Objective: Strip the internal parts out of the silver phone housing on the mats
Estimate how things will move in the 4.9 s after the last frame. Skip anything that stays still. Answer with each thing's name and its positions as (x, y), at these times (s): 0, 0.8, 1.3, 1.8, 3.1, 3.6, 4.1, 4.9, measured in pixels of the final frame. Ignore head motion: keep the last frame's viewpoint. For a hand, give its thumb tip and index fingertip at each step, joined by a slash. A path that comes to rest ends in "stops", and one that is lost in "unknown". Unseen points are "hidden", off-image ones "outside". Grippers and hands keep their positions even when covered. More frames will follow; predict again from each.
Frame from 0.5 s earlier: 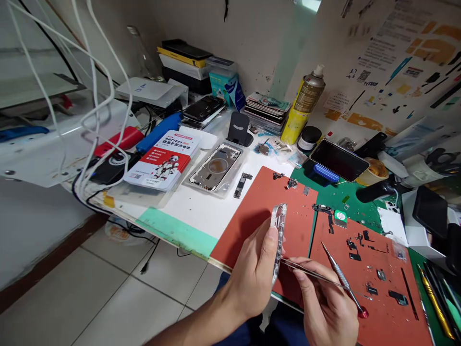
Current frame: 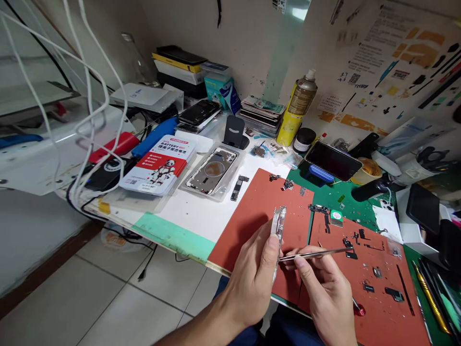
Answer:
silver phone housing: (277, 242) (265, 249) (265, 249) (266, 249) (264, 249) (265, 251) (267, 251) (255, 245)
metal tweezers: (316, 254) (312, 256) (313, 256) (316, 258) (319, 265) (322, 276) (317, 264) (344, 221)
left hand: (276, 234)/(291, 228) (250, 225)/(277, 243) (251, 227)/(278, 243) (251, 224)/(278, 241) (250, 222)/(276, 240) (251, 228)/(276, 238) (252, 230)/(277, 239) (238, 220)/(264, 223)
right hand: (299, 257)/(295, 256) (296, 257)/(294, 260) (297, 256)/(294, 259) (298, 260)/(293, 261) (297, 268)/(298, 263) (294, 270)/(296, 267) (296, 265)/(297, 261) (324, 221)/(324, 231)

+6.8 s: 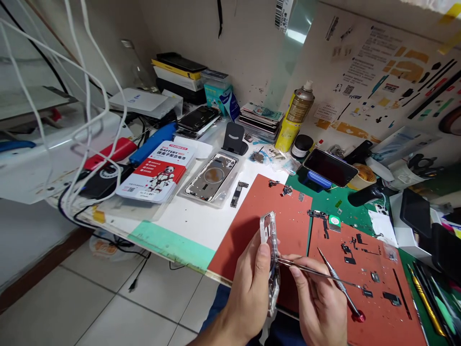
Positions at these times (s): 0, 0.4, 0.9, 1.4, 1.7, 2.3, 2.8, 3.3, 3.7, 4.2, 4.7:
silver phone housing: (272, 261) (272, 262) (266, 261) (267, 263) (266, 261) (262, 258) (262, 256) (260, 285) (272, 304) (243, 274) (273, 285)
metal tweezers: (321, 275) (315, 253) (315, 257) (315, 259) (315, 256) (321, 219) (349, 251) (337, 269) (333, 267) (340, 276) (350, 287)
left hand: (263, 241)/(272, 222) (262, 242)/(272, 223) (251, 239)/(273, 239) (254, 237)/(277, 241) (252, 237)/(272, 239) (247, 234)/(265, 235) (245, 230)/(270, 235) (247, 230)/(294, 280) (259, 245)/(291, 244) (238, 302)/(234, 234) (266, 283)/(277, 246)
right hand: (296, 271)/(290, 262) (297, 257)/(292, 258) (299, 259)/(296, 259) (298, 259)/(296, 261) (298, 257)/(295, 259) (305, 221)/(303, 229) (321, 250)/(320, 245) (322, 276)/(311, 267) (314, 274)/(308, 283) unknown

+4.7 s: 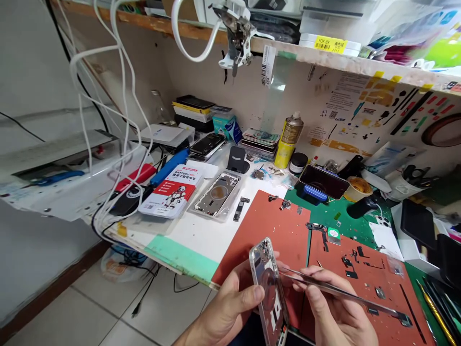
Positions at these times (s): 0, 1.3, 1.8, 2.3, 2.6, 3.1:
silver phone housing: (269, 292) (276, 294) (259, 290) stops
metal tweezers: (339, 292) (319, 276) (316, 271) (315, 271) (314, 268) (313, 267)
left hand: (262, 288)/(274, 257) (281, 303)/(288, 273) (253, 245)/(284, 282) (251, 243)/(281, 267) stops
right hand: (308, 286)/(311, 281) (297, 279)/(290, 277) (299, 268)/(295, 269) (297, 269)/(296, 272) (298, 267)/(295, 269) (296, 266)/(293, 269)

